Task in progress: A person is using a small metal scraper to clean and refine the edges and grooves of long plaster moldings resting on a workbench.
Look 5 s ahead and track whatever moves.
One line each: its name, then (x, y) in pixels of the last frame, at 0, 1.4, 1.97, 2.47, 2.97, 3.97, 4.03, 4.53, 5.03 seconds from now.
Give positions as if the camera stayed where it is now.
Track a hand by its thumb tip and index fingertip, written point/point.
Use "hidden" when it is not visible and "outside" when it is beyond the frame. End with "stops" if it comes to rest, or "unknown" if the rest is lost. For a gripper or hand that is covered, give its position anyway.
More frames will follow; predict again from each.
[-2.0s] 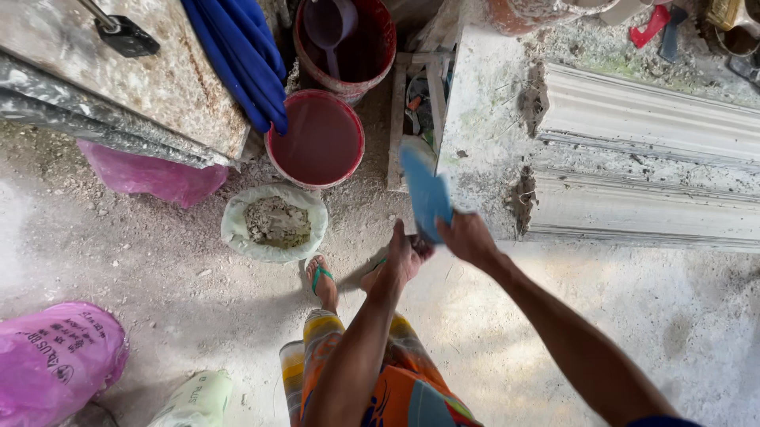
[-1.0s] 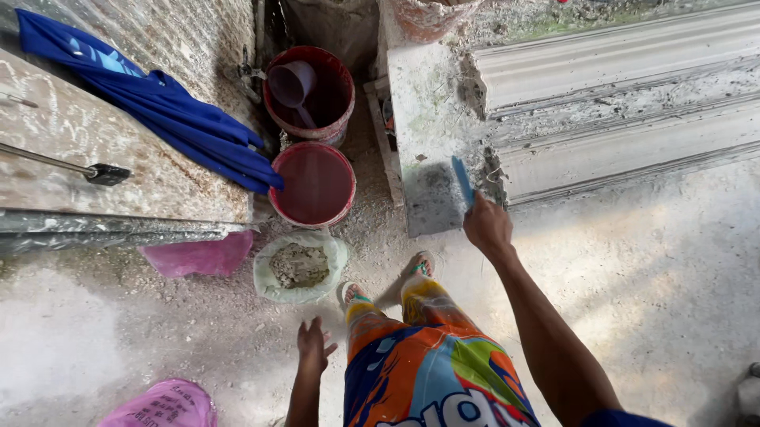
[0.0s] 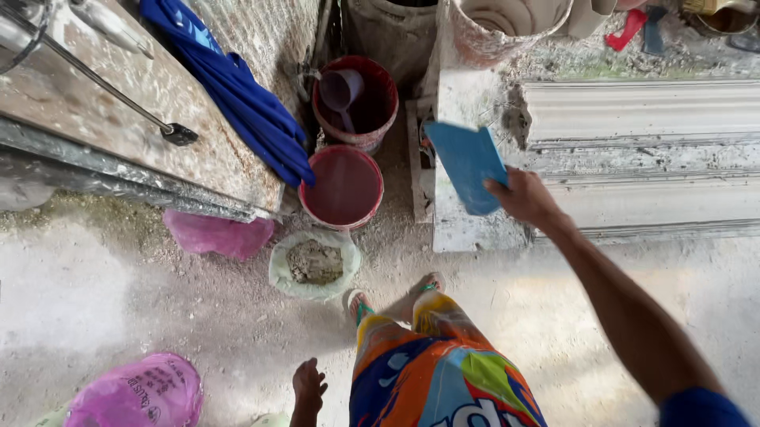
blue plastic scraper plate: (468, 166) (422, 193) (426, 216) (481, 108) (419, 184) (488, 233) (485, 258) (584, 301) (704, 260)
left hand: (314, 359)/(314, 360) (325, 316)/(317, 312) (309, 358)/(303, 359) (309, 358)/(304, 356) (301, 338)/(294, 334) (345, 299)/(335, 303) (351, 281)/(348, 295) (461, 232)/(452, 247) (579, 192)/(560, 170)
right hand: (487, 184)/(500, 194) (445, 203)/(444, 212) (453, 228)/(434, 223) (485, 154)/(491, 156) (438, 208)/(449, 201) (504, 256)/(519, 243) (511, 278)/(523, 266) (657, 321)/(650, 321) outside

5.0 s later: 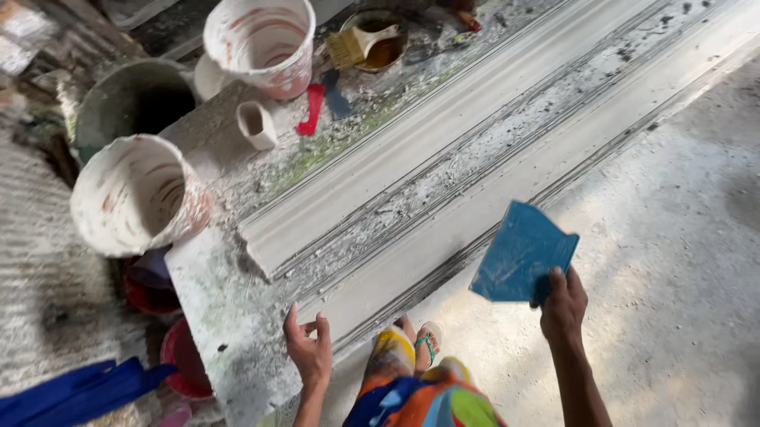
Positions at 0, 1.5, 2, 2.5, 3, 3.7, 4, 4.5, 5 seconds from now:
blue plastic scraper plate: (524, 255) outside outside hidden hidden hidden hidden hidden hidden
small metal scraper: hidden (439, 22) (451, 97) (386, 345) (336, 358) (360, 336) (348, 346) (333, 372) (318, 380)
left hand: (319, 325)/(294, 312) (463, 291)/(441, 297) (469, 410)/(451, 426) outside (339, 401)/(327, 402) (315, 384)/(310, 390) (300, 377)/(302, 375) (297, 370)/(302, 371) (297, 389)/(300, 392)
right hand: (558, 274)/(546, 278) (459, 66)/(450, 52) (476, 99)/(469, 105) (411, 348)/(401, 337) (349, 357)/(353, 351) (374, 341)/(379, 340) (361, 354)/(367, 344) (342, 384)/(348, 365) (343, 398)/(335, 391)

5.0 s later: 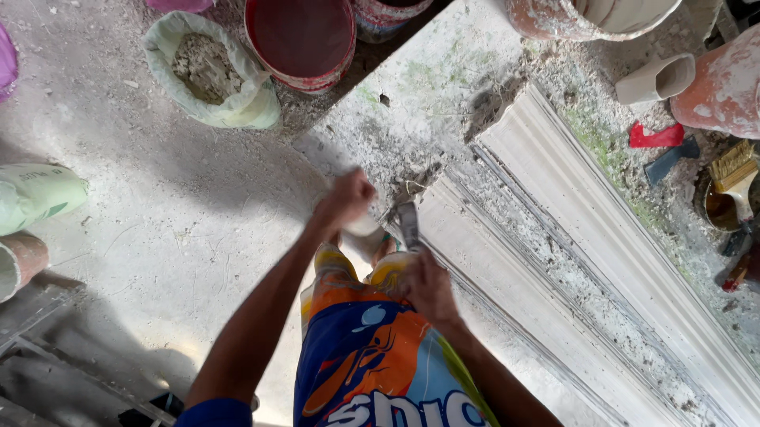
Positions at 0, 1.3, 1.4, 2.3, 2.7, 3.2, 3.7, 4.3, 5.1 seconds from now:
small metal scraper: (410, 230) (431, 247) (405, 222) (438, 257) (416, 231) (438, 254) (413, 234) (362, 216) (322, 131)
left hand: (376, 197)/(368, 197) (304, 280)/(277, 270) (307, 280)/(282, 271) (312, 303)/(282, 293) (313, 308)/(280, 297) (337, 257)/(313, 236) (297, 142)/(290, 118) (232, 169)/(219, 150) (258, 140)/(264, 134)
right hand: (412, 271)/(407, 254) (453, 278)/(446, 256) (426, 250)/(419, 230) (453, 283)/(449, 271) (428, 248)/(419, 248) (449, 284)/(444, 273) (423, 260)/(421, 252) (363, 259)/(369, 241) (328, 151)/(325, 167)

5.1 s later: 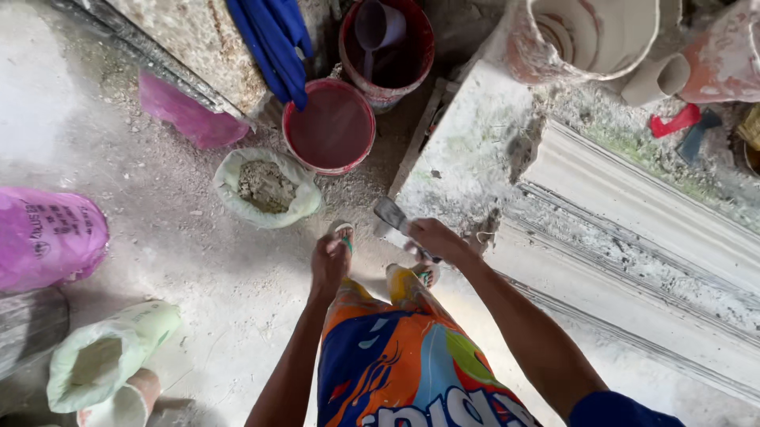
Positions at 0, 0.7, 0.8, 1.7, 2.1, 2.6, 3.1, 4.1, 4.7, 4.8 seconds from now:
small metal scraper: (395, 218) (367, 223) (370, 200) (490, 320) (477, 298) (532, 284) (579, 309) (586, 314) (628, 337) (601, 325)
left hand: (347, 242)/(345, 233) (322, 227)/(339, 235) (307, 227)/(313, 240) (476, 235)/(485, 221) (510, 249)/(529, 237) (516, 260)/(518, 232) (508, 256)/(510, 225) (567, 264)/(578, 236) (633, 315)/(643, 293) (630, 314)/(642, 292)
right hand: (408, 234)/(407, 246) (380, 248)/(379, 238) (389, 230)/(385, 213) (474, 328)/(470, 328) (502, 294)/(491, 292) (530, 281)/(521, 287) (575, 303)/(557, 301) (585, 307)/(561, 310) (624, 341)/(629, 336) (608, 327)/(597, 333)

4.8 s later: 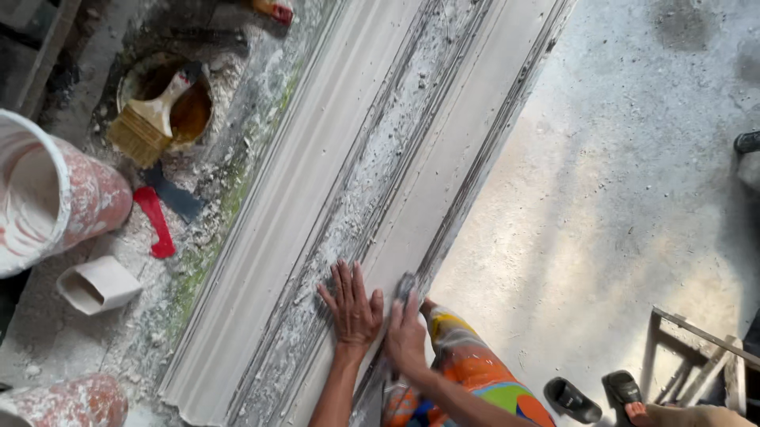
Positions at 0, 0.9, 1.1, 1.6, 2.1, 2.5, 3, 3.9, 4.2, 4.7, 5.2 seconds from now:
small metal scraper: (405, 291) (547, 25) outside outside (544, 25) outside outside outside outside outside outside
left hand: (380, 293)/(357, 266) (379, 267)/(350, 247) (412, 169)/(384, 147) (475, 112)/(452, 84) (471, 118)/(445, 92) (478, 56)/(453, 45) outside outside outside outside outside
right hand: (403, 297)/(420, 281) (545, 29)/(536, 43) outside outside (549, 23)/(540, 37) outside outside outside outside outside outside

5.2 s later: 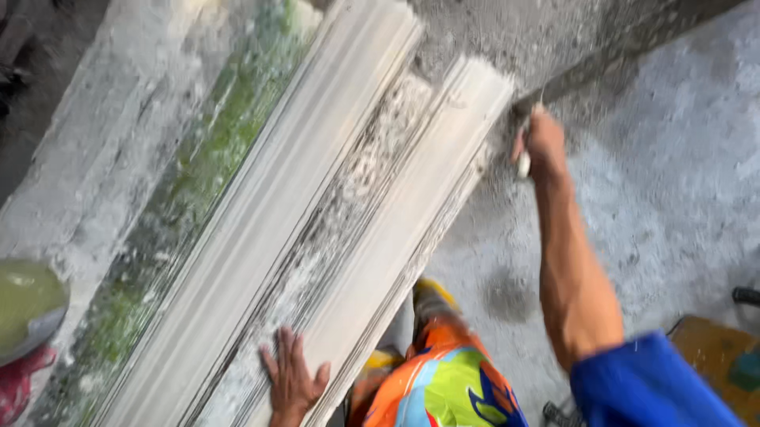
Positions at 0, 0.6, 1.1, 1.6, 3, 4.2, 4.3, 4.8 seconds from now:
small metal scraper: (531, 130) (493, 145) (484, 151) (533, 133) (552, 102) (480, 198) (575, 123) (503, 92)
left hand: (328, 361)/(300, 334) (363, 289)/(330, 263) (365, 288)/(332, 262) (368, 287)/(337, 260) (365, 287)/(334, 264) (365, 285)/(332, 264) (366, 287)/(333, 266) (363, 304)/(328, 309)
right hand: (529, 122)/(516, 128) (496, 152)/(482, 163) (489, 157)/(481, 159) (525, 141)/(523, 144) (553, 109)/(543, 123) (499, 213)/(504, 215) (573, 153)/(576, 147) (535, 110)/(536, 102)

